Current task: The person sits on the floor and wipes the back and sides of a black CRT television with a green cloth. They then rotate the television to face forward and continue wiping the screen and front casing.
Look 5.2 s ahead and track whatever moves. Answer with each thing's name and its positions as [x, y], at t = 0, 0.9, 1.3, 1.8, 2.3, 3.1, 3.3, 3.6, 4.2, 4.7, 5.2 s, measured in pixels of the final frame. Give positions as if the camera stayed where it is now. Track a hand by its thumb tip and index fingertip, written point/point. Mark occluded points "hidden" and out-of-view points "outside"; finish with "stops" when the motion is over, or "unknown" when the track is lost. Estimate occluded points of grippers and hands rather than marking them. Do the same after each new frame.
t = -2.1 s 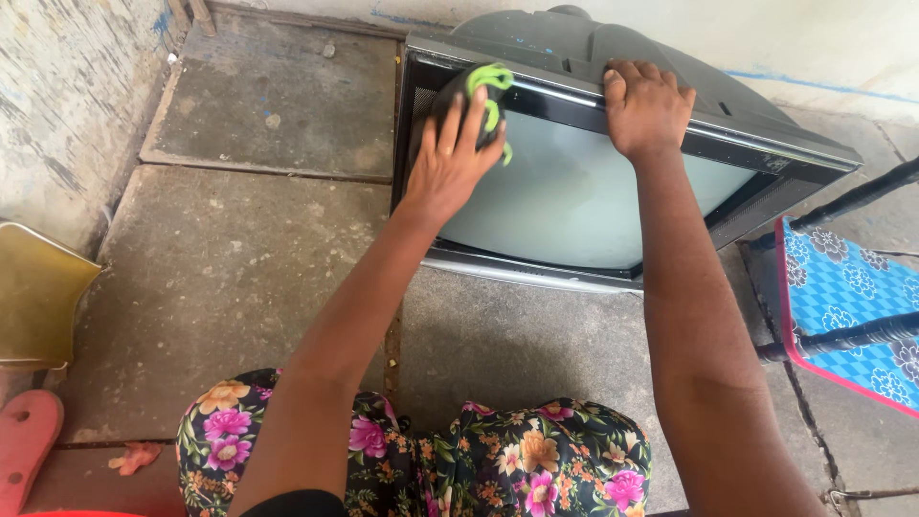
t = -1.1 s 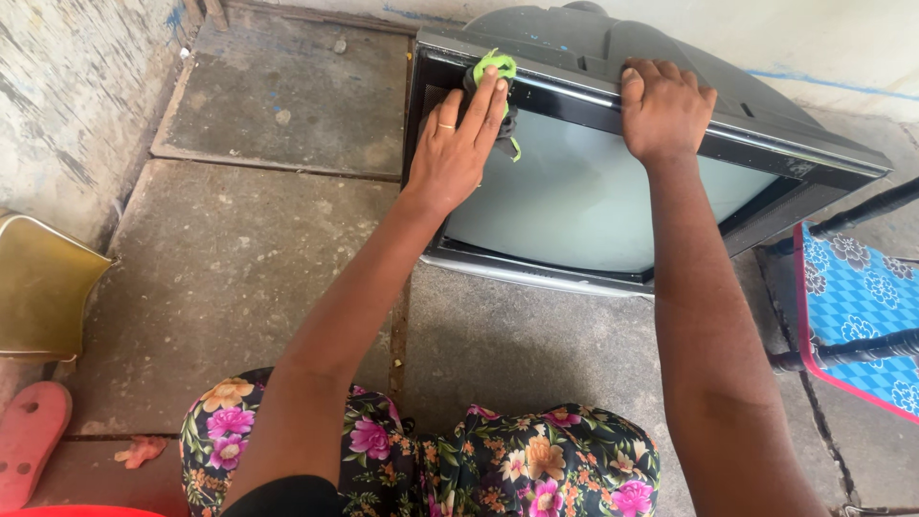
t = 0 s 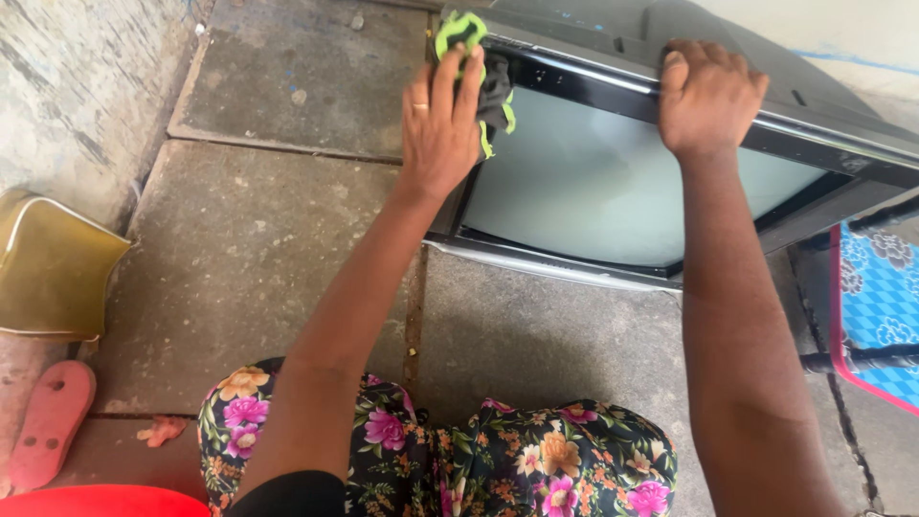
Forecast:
dark grey cloth with green trim: [478, 79] [432, 238] [455, 254] [463, 197] [465, 205] [461, 189] [488, 103] [483, 147] [492, 114] [465, 174] [457, 148]
left hand: [461, 107]/[472, 55] [441, 252]/[406, 227] [448, 243]/[430, 235] [472, 213]/[432, 169] [468, 226]/[454, 177] [463, 196]/[459, 162] [486, 129]/[478, 88] [472, 161]/[477, 128] [479, 133]/[484, 97] [461, 180]/[460, 158] [452, 167]/[445, 126]
right hand: [681, 57]/[676, 51] [690, 65]/[680, 64] [692, 66]/[684, 73] [690, 63]/[680, 54] [683, 55]/[677, 47] [686, 54]/[680, 48] [687, 57]/[681, 53] [687, 59]/[681, 52] [685, 58]/[676, 57] [684, 58]/[676, 56] [683, 60]/[684, 50]

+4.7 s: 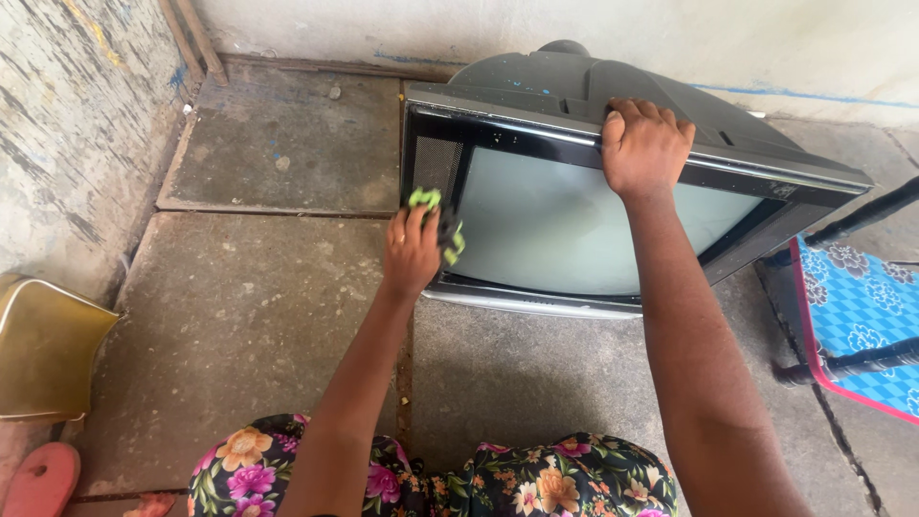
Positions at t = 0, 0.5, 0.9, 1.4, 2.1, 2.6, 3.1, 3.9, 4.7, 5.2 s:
dark grey cloth with green trim: [439, 223] [429, 200] [453, 138] [449, 103] [576, 134] [815, 175] [716, 167] [536, 130] [811, 173] [624, 146]
left hand: [436, 228]/[433, 208] [426, 217]/[417, 181] [451, 144]/[422, 98] [453, 120]/[438, 111] [488, 135]/[473, 87] [487, 144]/[465, 96] [485, 144]/[465, 98] [488, 109]/[464, 97] [487, 102]/[455, 96] [498, 94]/[486, 63]
right hand: [621, 113]/[616, 109] [620, 114]/[622, 104] [561, 143]/[581, 107] [452, 145]/[449, 100] [565, 160]/[588, 123] [799, 192]/[830, 167] [707, 183]/[744, 160] [524, 159]/[537, 115] [801, 185]/[822, 168] [603, 163]/[635, 141]

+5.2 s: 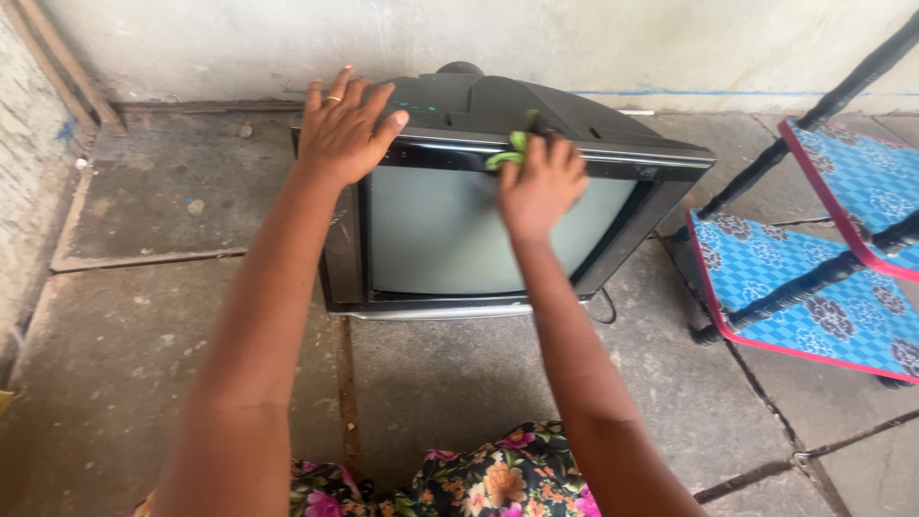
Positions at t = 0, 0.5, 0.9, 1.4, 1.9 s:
dark grey cloth with green trim: [526, 145] [417, 151] [543, 148] [684, 150] [602, 191]
left hand: [401, 112]/[388, 84] [400, 116]/[381, 83] [404, 133]/[380, 91] [399, 150]/[380, 96] [403, 153]/[383, 102]
right hand: [510, 163]/[534, 140] [385, 172]/[387, 135] [540, 173]/[551, 138] [669, 157]/[692, 140] [588, 190]/[621, 176]

